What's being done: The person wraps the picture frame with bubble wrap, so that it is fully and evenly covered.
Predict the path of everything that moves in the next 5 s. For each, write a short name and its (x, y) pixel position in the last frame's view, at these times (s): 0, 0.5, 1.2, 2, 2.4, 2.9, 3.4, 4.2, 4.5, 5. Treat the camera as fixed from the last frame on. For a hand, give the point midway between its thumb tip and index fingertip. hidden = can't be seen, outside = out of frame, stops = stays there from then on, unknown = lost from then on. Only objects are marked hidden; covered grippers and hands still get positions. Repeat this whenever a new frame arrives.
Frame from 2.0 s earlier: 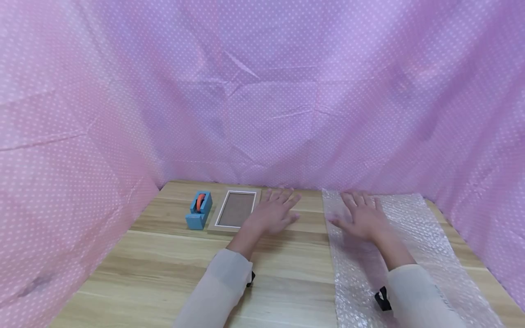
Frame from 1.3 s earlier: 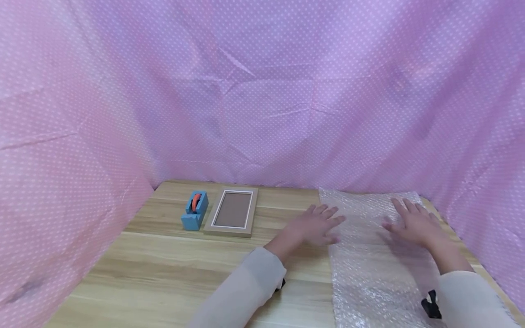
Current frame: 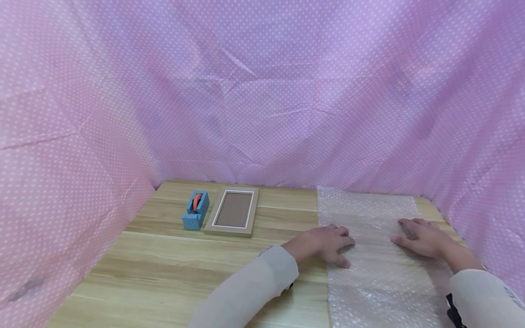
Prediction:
clear bubble wrap sheet: (384, 251) (372, 251) (353, 251) (327, 248) (327, 246) (328, 244) (324, 243) stops
left hand: (354, 257) (345, 260) (327, 259) (304, 256) (303, 261) (303, 257) (295, 244) (283, 230) (265, 200) (246, 191)
right hand: (400, 231) (393, 237) (375, 235) (348, 229) (344, 228) (334, 224) (334, 224) (338, 228) stops

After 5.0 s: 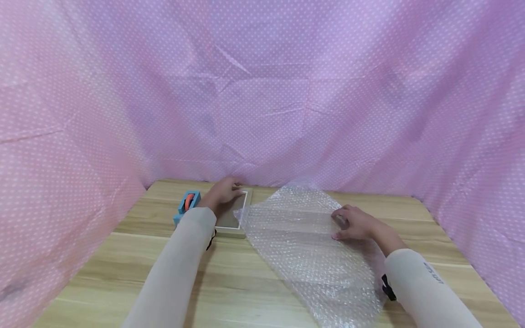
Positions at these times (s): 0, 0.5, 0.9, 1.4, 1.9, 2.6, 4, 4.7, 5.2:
wooden picture frame: (229, 210) (229, 209) (226, 206) (222, 204) (220, 206) (219, 203) (309, 219) (324, 233) (325, 240)
left hand: (240, 191) (237, 194) (234, 184) (232, 177) (229, 175) (231, 167) (318, 181) (333, 200) (332, 212)
right hand: (332, 228) (332, 228) (337, 228) (341, 230) (347, 235) (358, 242) stops

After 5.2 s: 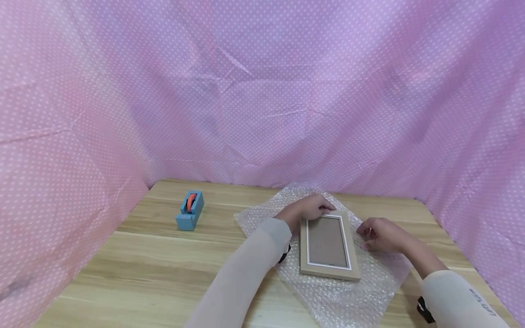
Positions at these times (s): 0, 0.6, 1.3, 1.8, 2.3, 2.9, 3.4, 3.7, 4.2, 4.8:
left hand: (334, 213) (314, 215) (304, 222) (304, 225) (304, 224) (304, 225) (304, 225) (304, 225) (304, 225) (307, 230)
right hand: (361, 243) (361, 243) (360, 242) (362, 243) (387, 245) (396, 249) (348, 225) (328, 232) (318, 241) (322, 240)

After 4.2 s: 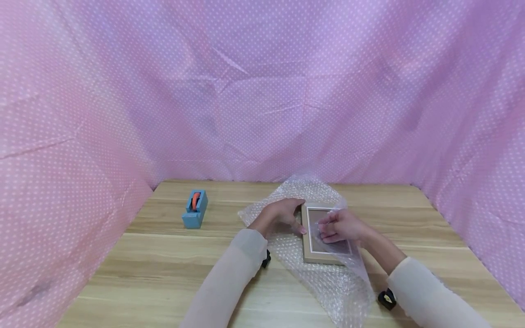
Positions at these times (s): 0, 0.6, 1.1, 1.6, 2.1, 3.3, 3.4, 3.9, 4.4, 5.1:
clear bubble wrap sheet: (317, 236) (316, 236) (316, 236) (316, 236) (316, 236) (325, 239) stops
left hand: (305, 217) (308, 222) (308, 222) (306, 214) (265, 210) (283, 204) (294, 202) (336, 216) (340, 230) (340, 233)
right hand: (319, 232) (323, 230) (347, 230) stops

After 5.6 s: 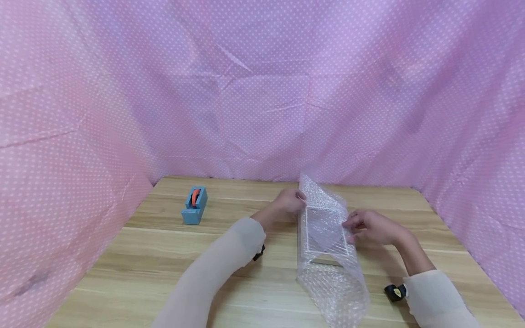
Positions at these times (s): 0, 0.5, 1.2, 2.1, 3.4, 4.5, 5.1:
clear bubble wrap sheet: (326, 240) (314, 240) (296, 236) (294, 234) (295, 241) (296, 241) (295, 227)
wooden picture frame: (326, 231) (314, 231) (296, 228) (293, 227) (294, 228) (295, 230) (295, 214)
left hand: (305, 206) (288, 202) (275, 198) (274, 199) (271, 213) (290, 231) (290, 215)
right hand: (346, 236) (333, 238) (317, 237) (312, 204) (307, 210) (306, 216) (307, 201)

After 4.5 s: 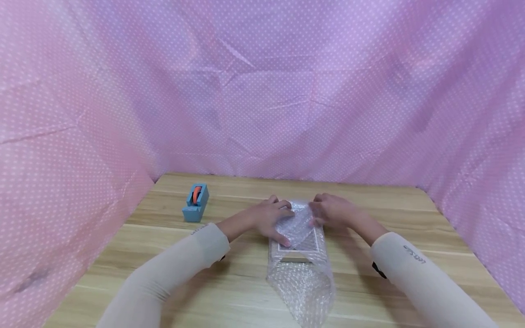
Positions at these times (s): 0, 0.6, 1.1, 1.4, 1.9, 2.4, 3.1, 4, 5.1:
clear bubble wrap sheet: (298, 241) (297, 226) (297, 226) (297, 226) (297, 226) (297, 217) stops
wooden picture frame: (297, 230) (297, 214) stops
left hand: (292, 231) (292, 214) (292, 215) (292, 215) (292, 215) (285, 210) (291, 211) (290, 217) (287, 227)
right hand: (309, 216) (309, 200) (310, 200) (313, 210) (315, 249) (315, 229) (311, 221) (303, 210) (304, 210)

